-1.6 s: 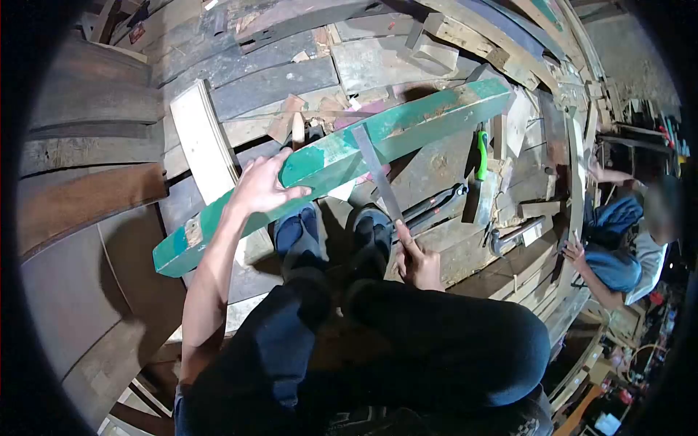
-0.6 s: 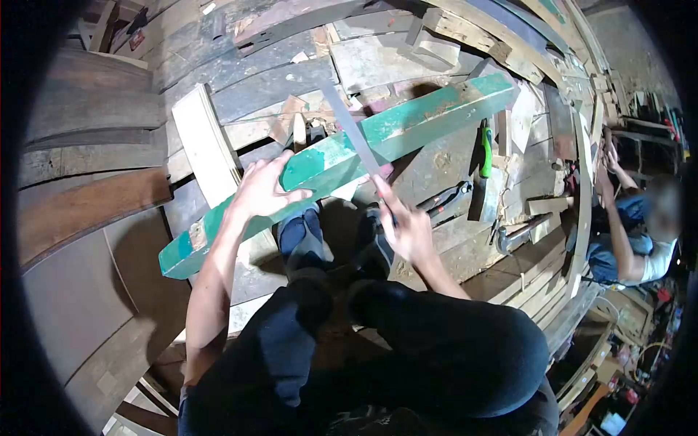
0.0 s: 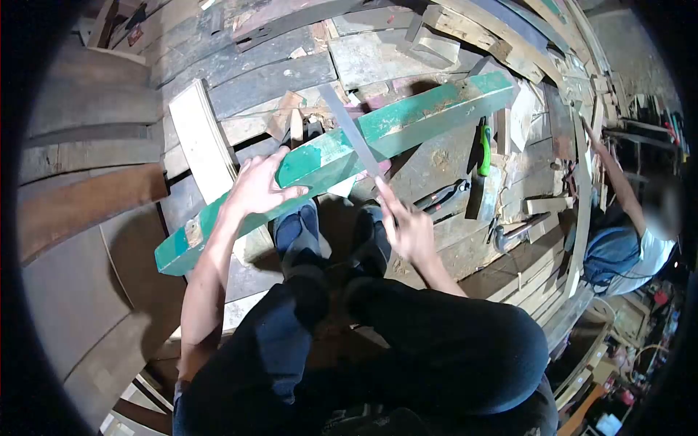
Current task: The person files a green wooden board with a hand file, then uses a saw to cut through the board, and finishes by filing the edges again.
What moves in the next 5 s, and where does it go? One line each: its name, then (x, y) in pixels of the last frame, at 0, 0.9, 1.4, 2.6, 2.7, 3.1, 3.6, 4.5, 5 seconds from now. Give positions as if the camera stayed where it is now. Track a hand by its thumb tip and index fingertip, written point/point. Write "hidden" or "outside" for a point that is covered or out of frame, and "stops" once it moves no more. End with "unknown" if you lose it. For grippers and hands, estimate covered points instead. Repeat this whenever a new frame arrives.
metal hand file with red and black handle: (360, 144) (380, 168) (380, 163) (375, 156) (380, 164) (368, 138) (378, 158) (384, 159) (378, 141)
left hand: (303, 193)/(291, 159) (305, 189)/(288, 155) (309, 190)/(283, 151) (317, 189)/(280, 145) stops
right hand: (382, 210)/(381, 179) (414, 238)/(406, 209) (406, 227)/(403, 210) (395, 211)/(404, 209) (401, 225)/(410, 211) (384, 185)/(395, 173) (392, 212)/(400, 206) (408, 227)/(404, 199) (402, 211)/(400, 179)

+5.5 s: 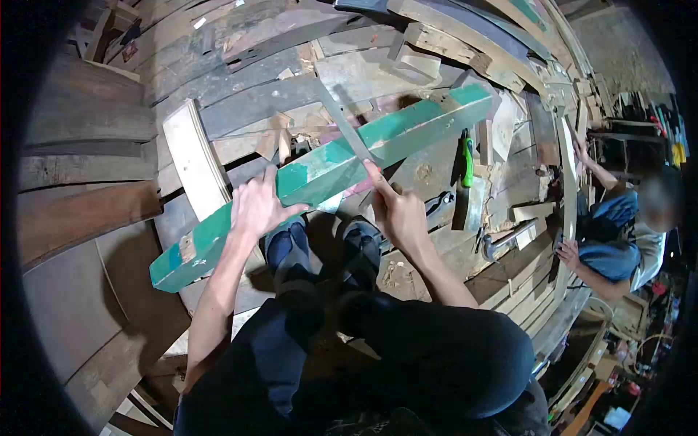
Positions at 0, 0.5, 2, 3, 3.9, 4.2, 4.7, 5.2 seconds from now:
metal hand file with red and black handle: (352, 136) (358, 144) (376, 158) (390, 163) (399, 156) (389, 141) (403, 158) (415, 166)
right hand: (375, 196)/(368, 163) (376, 207)/(375, 173) (395, 217)/(394, 185) (412, 221)/(409, 191) (416, 215)/(417, 186) (411, 197)/(408, 167) (424, 216)/(421, 188) (434, 223)/(433, 192)

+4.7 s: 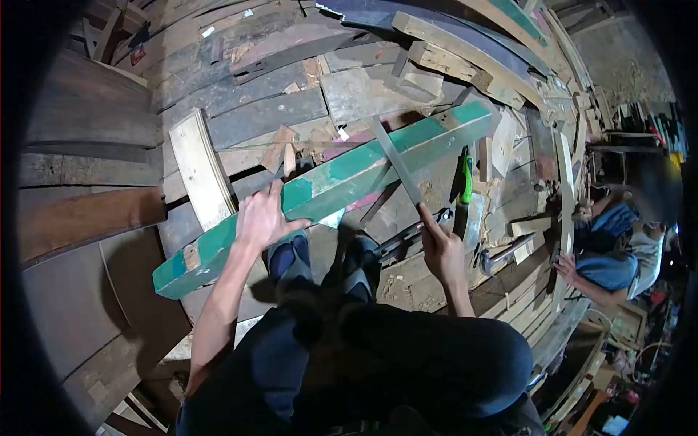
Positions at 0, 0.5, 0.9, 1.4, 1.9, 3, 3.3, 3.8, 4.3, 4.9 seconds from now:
metal hand file with red and black handle: (405, 175) (416, 184) (413, 167) (415, 165) (418, 162) (437, 164) (436, 152) (449, 166) (458, 169) (457, 155)
left hand: (306, 224)/(277, 185) (306, 219)/(274, 179) (305, 220)/(274, 178) (305, 222)/(275, 181) (305, 222)/(274, 185) (305, 220)/(274, 183) (306, 224)/(274, 185) (306, 227)/(277, 191) (307, 228)/(273, 188) (308, 229)/(279, 200)
right hand: (423, 231)/(422, 204) (433, 238)/(433, 209) (432, 219)/(429, 189) (434, 217)/(432, 186) (434, 212)/(432, 182) (452, 213)/(452, 184) (450, 201)/(450, 174) (460, 212)/(459, 185) (472, 219)/(471, 190) (471, 199)/(469, 175)

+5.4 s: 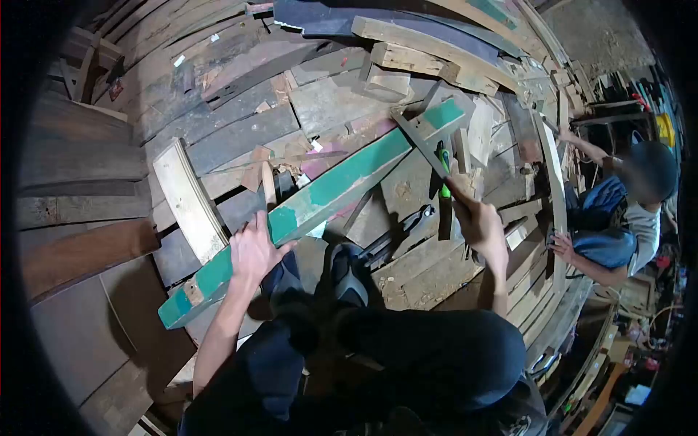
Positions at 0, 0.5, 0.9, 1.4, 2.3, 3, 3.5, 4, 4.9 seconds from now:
metal hand file with red and black handle: (436, 166) (445, 172) (441, 177) (440, 167) (418, 152) (427, 163) (427, 157) (420, 151) (445, 185)
left hand: (291, 245)/(261, 221) (293, 247)/(266, 226) stops
right hand: (459, 208)/(452, 182) (472, 217)/(465, 190) (464, 225)/(460, 198) (460, 216)/(457, 187) (430, 187)/(429, 162) (449, 211)/(445, 186) (443, 200)/(440, 175) (439, 195)/(434, 171) (461, 236)/(460, 211)

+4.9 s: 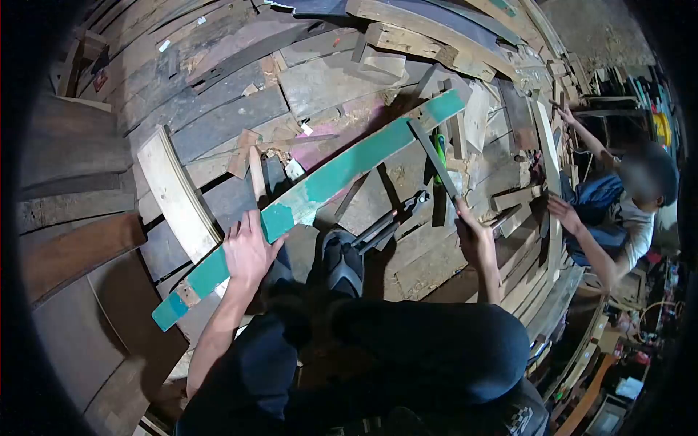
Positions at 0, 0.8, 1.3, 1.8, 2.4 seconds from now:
metal hand file with red and black handle: (442, 171) (428, 142) (416, 141) (422, 150) (385, 163)
right hand: (458, 224)/(457, 198) (447, 193)/(445, 166) (435, 191)/(434, 164) (439, 198)/(437, 170) (405, 212)/(422, 179)

